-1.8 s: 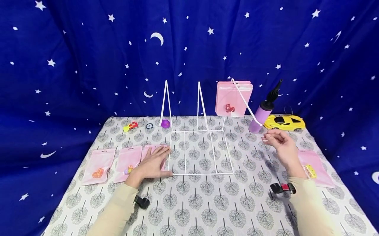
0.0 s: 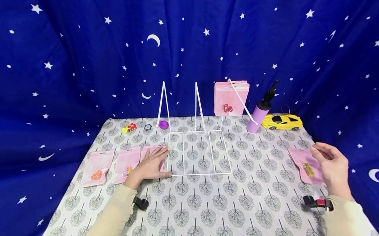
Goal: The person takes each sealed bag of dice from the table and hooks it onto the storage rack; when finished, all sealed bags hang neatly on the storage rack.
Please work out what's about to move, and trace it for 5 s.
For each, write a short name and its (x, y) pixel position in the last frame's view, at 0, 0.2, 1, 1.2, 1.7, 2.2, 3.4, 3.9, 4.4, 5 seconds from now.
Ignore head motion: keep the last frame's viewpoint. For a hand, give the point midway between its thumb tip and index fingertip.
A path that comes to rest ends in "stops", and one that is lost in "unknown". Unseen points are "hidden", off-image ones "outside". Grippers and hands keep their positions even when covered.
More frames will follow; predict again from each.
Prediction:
pink sealed bag with yellow dice: (309, 166) (309, 166) (309, 166) (309, 166) (309, 166) (308, 167) (308, 167) (307, 165) (306, 162) (300, 159)
right hand: (319, 146) (324, 149) (329, 159) (328, 161) (325, 163) (328, 164) (323, 165) (321, 165) (318, 164) (313, 163)

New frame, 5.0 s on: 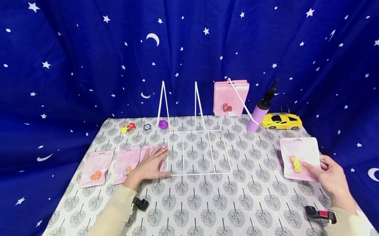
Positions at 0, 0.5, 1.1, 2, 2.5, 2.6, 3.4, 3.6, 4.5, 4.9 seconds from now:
pink sealed bag with yellow dice: (300, 159) (292, 158) (276, 156) (246, 155) (237, 153) (236, 153) (221, 152) (219, 153) (211, 150) (209, 147)
right hand: (312, 162) (305, 162) (288, 160) (259, 157) (251, 155) (249, 154) (235, 153) (234, 153) (225, 150) (223, 147)

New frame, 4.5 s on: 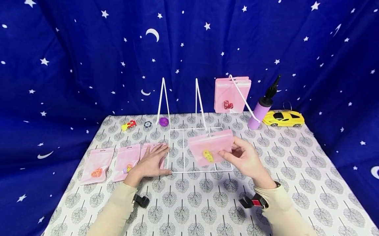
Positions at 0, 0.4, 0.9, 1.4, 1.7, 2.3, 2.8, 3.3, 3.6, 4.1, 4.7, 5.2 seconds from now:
pink sealed bag with yellow dice: (211, 148) (209, 145) (207, 141) (205, 136) (204, 132) (202, 122) (200, 117) (199, 113) (198, 110) (198, 105) (198, 102) (198, 101)
right hand: (226, 148) (224, 146) (221, 142) (219, 137) (217, 133) (215, 124) (214, 120) (212, 115) (211, 112) (211, 108) stops

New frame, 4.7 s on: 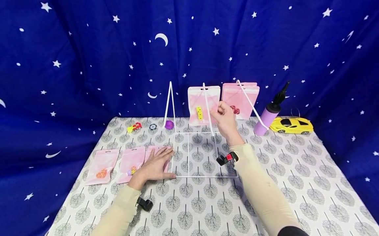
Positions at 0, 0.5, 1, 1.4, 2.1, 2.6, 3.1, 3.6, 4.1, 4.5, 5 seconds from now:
right hand: (217, 110) (217, 110) (216, 117) (219, 121) (228, 131) (236, 140) (238, 149) (238, 155) (240, 160) (239, 163) (240, 165)

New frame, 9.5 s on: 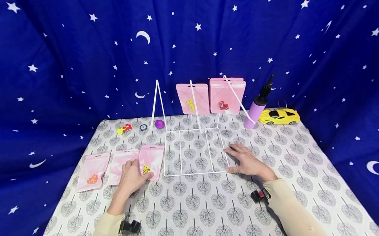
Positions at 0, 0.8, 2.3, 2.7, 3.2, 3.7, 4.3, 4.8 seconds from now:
pink sealed bag with yellow dice: (150, 163) (151, 164) (161, 162) (169, 162) (176, 164) (182, 164) (193, 160) (198, 153)
left hand: (152, 170) (150, 167) (161, 168) (168, 169) (173, 170) (179, 172) (189, 168) (194, 163)

